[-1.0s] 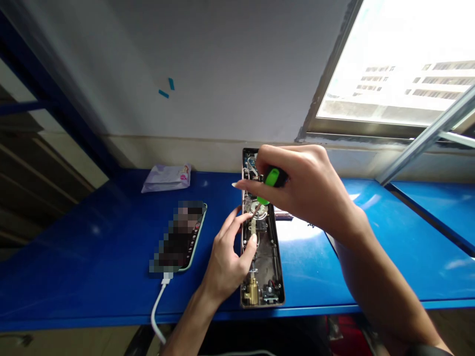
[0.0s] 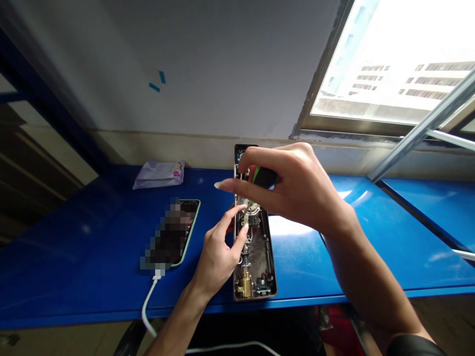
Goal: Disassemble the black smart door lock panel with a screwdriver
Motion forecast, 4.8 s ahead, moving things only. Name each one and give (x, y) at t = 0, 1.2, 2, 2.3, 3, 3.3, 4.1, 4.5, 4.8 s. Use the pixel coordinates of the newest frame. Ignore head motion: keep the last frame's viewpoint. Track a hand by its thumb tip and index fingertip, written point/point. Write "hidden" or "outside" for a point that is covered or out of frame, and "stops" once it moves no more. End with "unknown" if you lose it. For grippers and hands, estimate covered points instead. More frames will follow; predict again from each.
right hand: (224, 185)/(244, 184) (257, 182)/(226, 167) (242, 185)/(235, 176) (240, 193)/(232, 173) (238, 191)/(237, 179) (248, 190)/(229, 170) (241, 192)/(239, 181) (243, 196)/(236, 180) (251, 189)/(230, 170)

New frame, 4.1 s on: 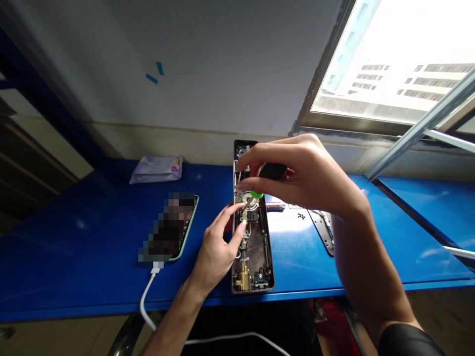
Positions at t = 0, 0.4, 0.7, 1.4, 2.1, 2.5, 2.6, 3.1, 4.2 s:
green and black screwdriver: (266, 177) (264, 178) (263, 177) (267, 169) (325, 178) (332, 174) (335, 174) (334, 169) hidden
left hand: (243, 223)/(244, 206) (243, 223)/(244, 207) (243, 223)/(244, 206) (244, 219)/(245, 208) (281, 203)/(283, 210) (290, 207)/(296, 216) (290, 208)/(295, 216) (281, 198)/(287, 196) (237, 225)/(241, 214)
right hand: (240, 186)/(238, 175) (242, 190)/(235, 173) (250, 183)/(230, 163) (269, 177)/(235, 151) (318, 181)/(303, 169) (324, 179)/(312, 166) (325, 180)/(314, 166) (323, 176)/(309, 159) (228, 188)/(234, 183)

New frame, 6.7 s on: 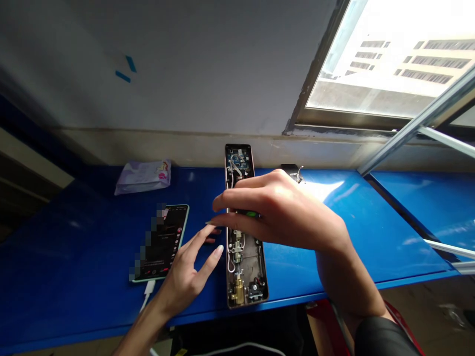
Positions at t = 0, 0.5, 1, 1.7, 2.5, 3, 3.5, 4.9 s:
green and black screwdriver: (252, 214) (248, 207) (240, 210) (244, 218) (243, 214) stops
left hand: (217, 248)/(218, 229) (240, 244)/(235, 219) (237, 244)/(235, 216) (222, 236)/(231, 217) (225, 233)/(232, 216) (224, 233)/(231, 216) (224, 234)/(231, 217) (230, 239)/(234, 220)
right hand: (212, 221)/(220, 218) (212, 218)/(223, 213) (207, 222)/(216, 212) (231, 218)/(211, 218) (224, 219)/(218, 223) (231, 216)/(207, 216) (234, 216)/(211, 209) (245, 213)/(209, 201)

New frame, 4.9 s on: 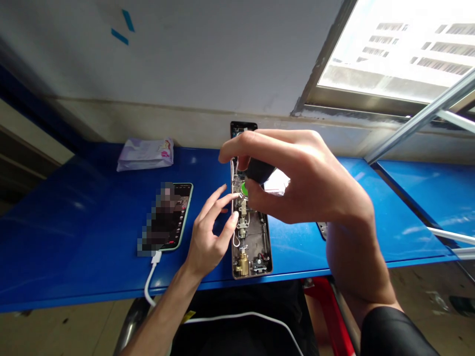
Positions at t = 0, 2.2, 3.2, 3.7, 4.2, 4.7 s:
green and black screwdriver: (254, 176) (341, 159) (302, 165) (301, 166) (300, 171) (295, 168)
right hand: (257, 175)/(218, 161) (333, 164)/(314, 141) (291, 173)/(281, 165) (292, 171)/(282, 170) (292, 174)/(287, 182) (288, 170)/(283, 178)

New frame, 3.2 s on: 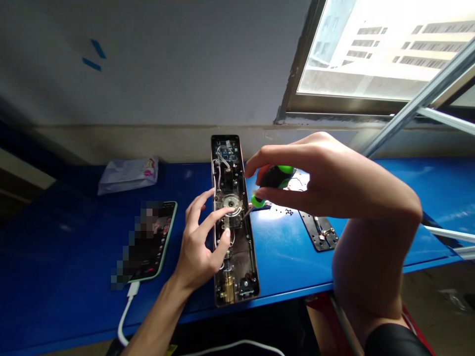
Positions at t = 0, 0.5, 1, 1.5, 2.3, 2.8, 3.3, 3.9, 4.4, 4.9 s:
green and black screwdriver: (270, 184) (269, 186) (268, 191) (264, 188) (260, 185) (262, 198) (257, 190) (260, 194) (257, 191) (256, 188)
left hand: (225, 229)/(232, 212) (226, 233)/(234, 215) (228, 236)/(235, 216) (229, 235)/(236, 216) (233, 237)/(241, 215) (233, 237)/(240, 216) (234, 236)/(241, 217) (234, 232)/(238, 210) (233, 224)/(235, 202) (231, 225)/(233, 203)
right hand: (260, 194)/(250, 186) (260, 192)/(250, 191) (260, 195)/(257, 203) (256, 191)/(253, 199) (220, 188)/(270, 199) (253, 205)/(232, 201) (232, 196)/(244, 191) (233, 204)/(240, 204) (240, 202)/(221, 184) (230, 200)/(227, 185)

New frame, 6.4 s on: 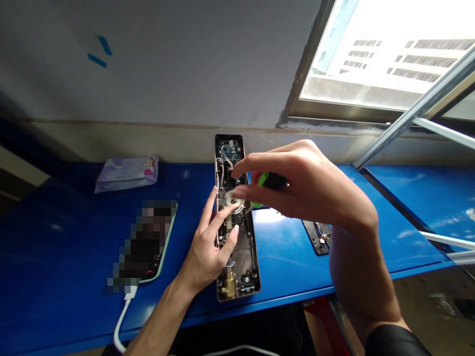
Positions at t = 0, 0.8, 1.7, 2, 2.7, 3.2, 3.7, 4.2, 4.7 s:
right hand: (233, 195)/(234, 182) (255, 195)/(228, 175) (258, 194)/(225, 173) (245, 191)/(234, 184) (262, 191)/(226, 173) (260, 187)/(228, 177) (257, 191)/(225, 176) (259, 193)/(222, 177) (268, 194)/(231, 176)

